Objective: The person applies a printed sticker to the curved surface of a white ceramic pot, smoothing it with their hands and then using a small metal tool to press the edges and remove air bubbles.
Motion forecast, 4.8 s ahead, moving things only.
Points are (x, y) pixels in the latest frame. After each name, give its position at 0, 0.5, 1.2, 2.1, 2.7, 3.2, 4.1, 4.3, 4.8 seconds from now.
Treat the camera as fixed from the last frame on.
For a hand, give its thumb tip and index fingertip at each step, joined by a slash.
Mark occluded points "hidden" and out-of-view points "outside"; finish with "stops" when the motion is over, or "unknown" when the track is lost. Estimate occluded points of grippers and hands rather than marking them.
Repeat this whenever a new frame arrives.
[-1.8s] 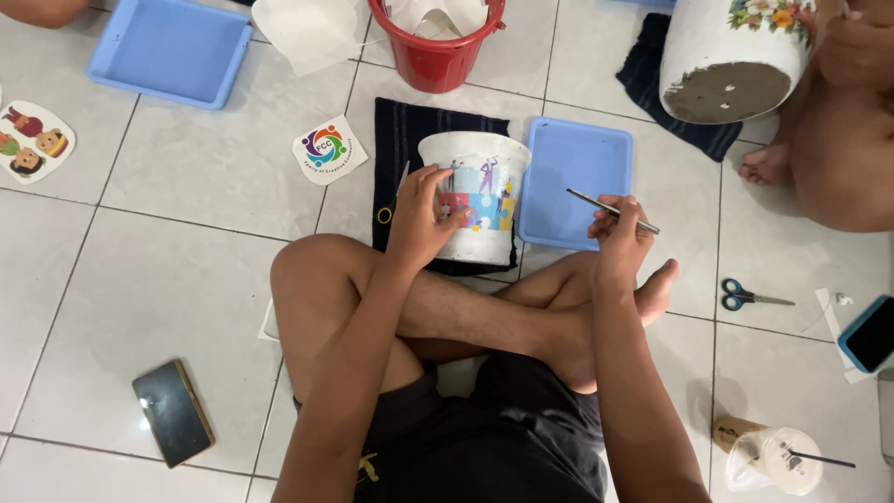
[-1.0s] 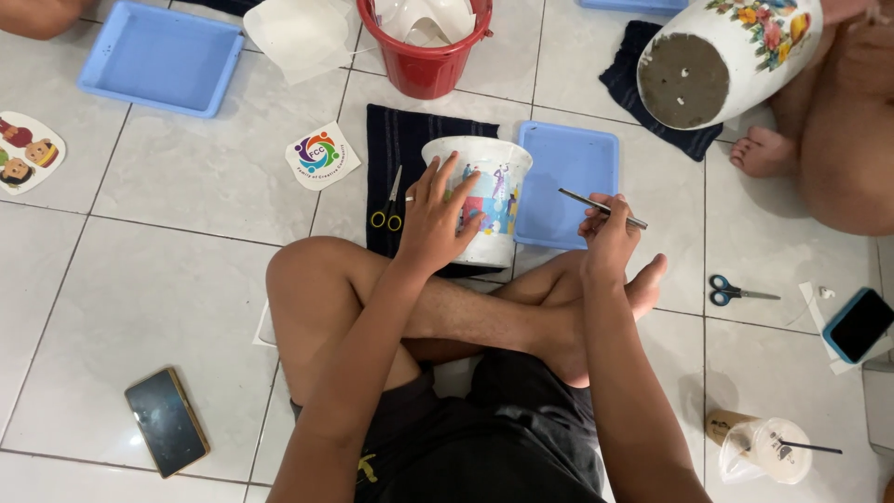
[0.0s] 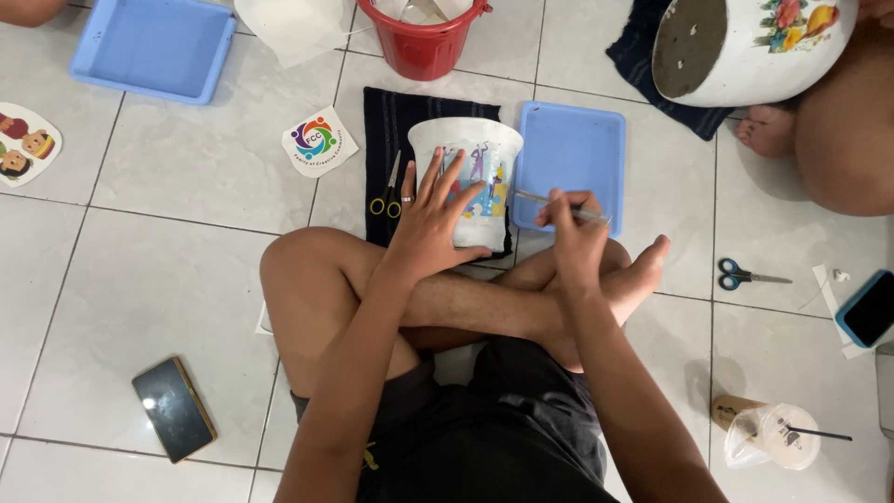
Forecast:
slim metal craft knife: (563, 207) (554, 214) (510, 228) (536, 218) (539, 219) (541, 218) (530, 203) (531, 204) (542, 211)
left hand: (494, 255)/(485, 184) (482, 254)/(489, 196) (482, 254)/(481, 184) (483, 252)/(488, 193) (482, 250)/(490, 200) stops
right hand: (558, 189)/(553, 200) (554, 203)/(550, 200) (504, 228)/(506, 216) (535, 212)/(535, 206) (541, 211)/(539, 206) (542, 211)/(539, 203) (529, 199)/(526, 191) (529, 198)/(526, 190) (544, 205)/(538, 192)

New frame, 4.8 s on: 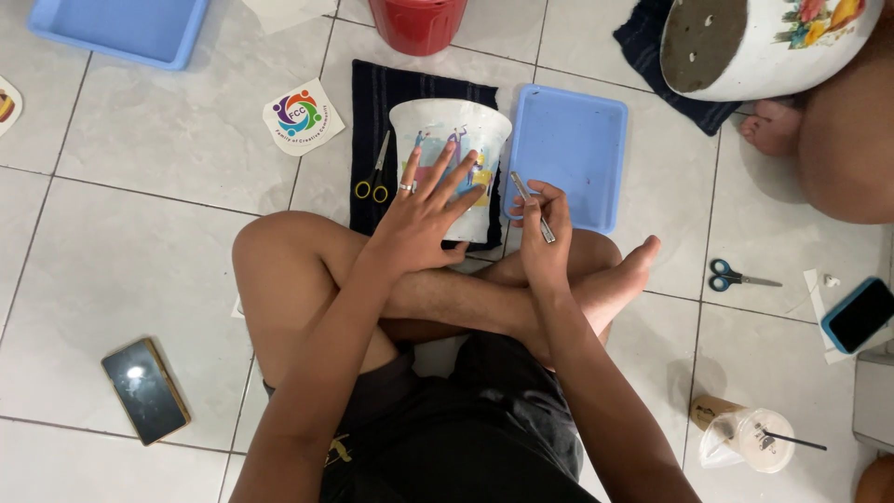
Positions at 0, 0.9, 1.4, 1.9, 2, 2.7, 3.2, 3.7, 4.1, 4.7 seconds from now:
slim metal craft knife: (532, 207) (532, 210) (535, 208) (527, 211) (517, 211) (513, 217) (515, 212) (500, 224) (502, 227) (534, 209)
left hand: (463, 241)/(485, 188) (458, 241)/(484, 171) (469, 251)/(462, 149) (474, 246)/(467, 191) (474, 246)/(467, 183) (471, 245)/(470, 181) (474, 242)/(467, 182) (472, 243)/(461, 181) (470, 241)/(460, 180) (471, 244)/(463, 190)
right hand: (535, 200)/(529, 186) (541, 203)/(539, 184) (548, 200)/(545, 178) (537, 203)/(524, 184) (520, 206)/(512, 186) (518, 210)/(506, 192) (516, 207)/(509, 190) (494, 222)/(491, 202) (495, 224)/(492, 204) (534, 204)/(528, 190)

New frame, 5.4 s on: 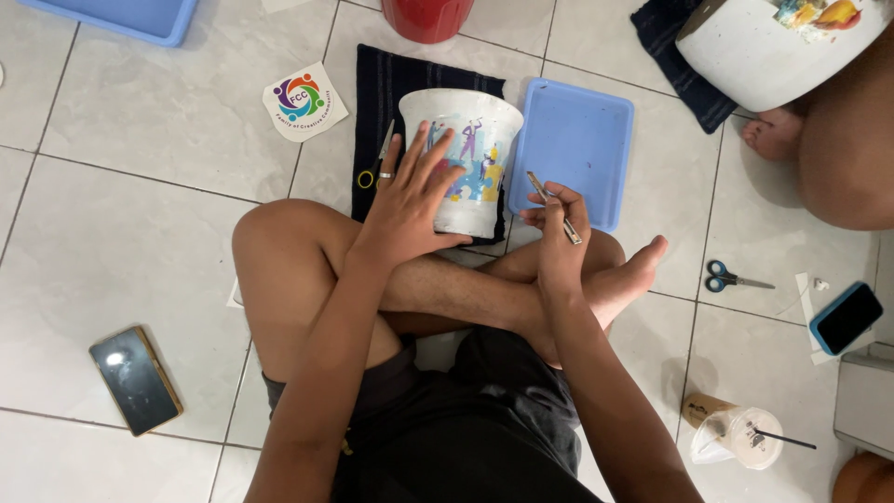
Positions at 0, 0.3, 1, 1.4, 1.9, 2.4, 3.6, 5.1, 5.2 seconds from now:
white ceramic pot with puzzle sticker: (458, 162) (449, 160) (434, 155) stops
slim metal craft knife: (555, 208) (549, 208) (498, 215) (501, 207) (519, 202) (525, 200) (567, 192) (533, 194) (532, 194)
left hand: (474, 242)/(463, 173) (450, 240)/(435, 165) (429, 232)/(442, 164) (429, 229)/(440, 163) (429, 229)/(441, 169) (451, 232)/(465, 176) (450, 231)/(475, 159) (455, 231)/(480, 165) (456, 231)/(481, 175)
right hand: (554, 201)/(547, 186) (547, 203)/(544, 187) (491, 214)/(485, 192) (497, 207)/(487, 186) (518, 198)/(506, 183) (527, 193)/(509, 181) (570, 188)/(562, 168) (535, 187)/(522, 177) (535, 186)/(521, 176)

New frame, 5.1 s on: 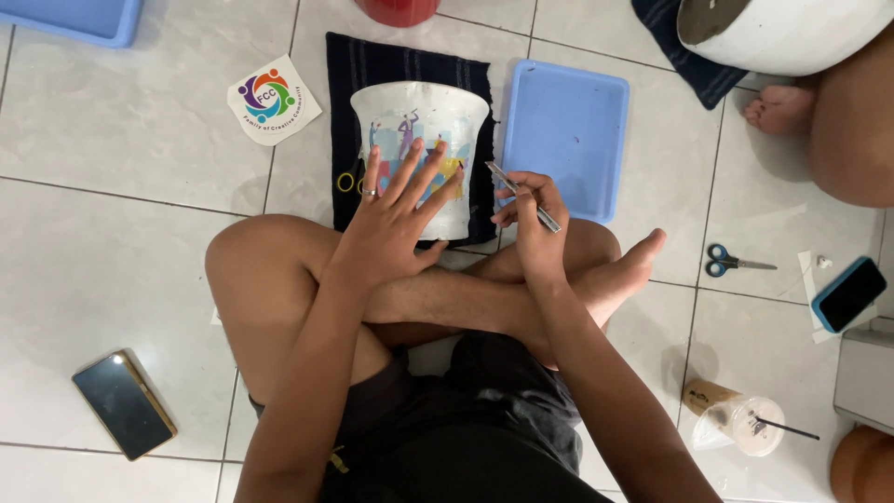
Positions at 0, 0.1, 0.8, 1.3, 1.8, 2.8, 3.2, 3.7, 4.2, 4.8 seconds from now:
white ceramic pot with puzzle sticker: (420, 159) (421, 159) (422, 164) (420, 164) (419, 163) (419, 164) (420, 163) (423, 165) (418, 167) (407, 176)
slim metal craft knife: (524, 197) (523, 196) (507, 215) (494, 221) (493, 222) (513, 212) (519, 212) (523, 207) (526, 214) (519, 216)
left hand: (443, 240)/(465, 172) (444, 240)/(466, 181) (445, 242)/(463, 172) (447, 242)/(450, 166) (445, 244)/(447, 166) (445, 241)/(462, 176) (443, 241)/(464, 172) (446, 241)/(465, 171) (432, 240)/(467, 174) (419, 244)/(446, 156)
right hand: (526, 190)/(512, 178) (526, 189)/(511, 178) (504, 212)/(503, 187) (488, 216)/(484, 203) (489, 219)/(482, 206) (513, 208)/(503, 199) (520, 204)/(510, 197) (524, 202)/(514, 191) (524, 210)/(514, 191) (515, 204)/(504, 188)

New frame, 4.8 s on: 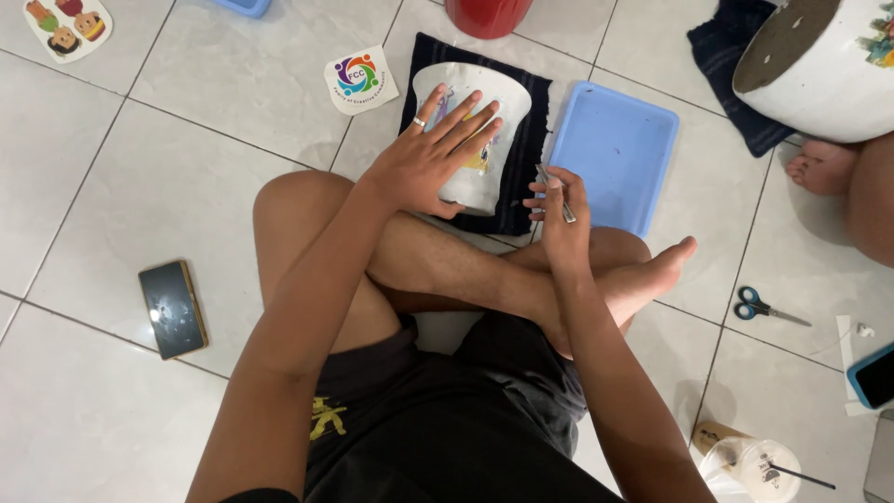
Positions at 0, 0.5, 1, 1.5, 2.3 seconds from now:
white ceramic pot with puzzle sticker: (465, 137) (465, 134) (462, 132) (470, 135) (508, 143)
slim metal craft knife: (556, 194) (519, 162) (510, 168) (514, 191) (614, 155)
left hand: (461, 206)/(502, 123) (464, 208)/(473, 105) (469, 205)/(467, 101) (482, 215)/(459, 98) (446, 119)/(434, 157)
right hand: (555, 179)/(547, 170) (476, 148)/(528, 141) (477, 133)/(509, 143) (521, 131)/(523, 150) (638, 162)/(621, 141)

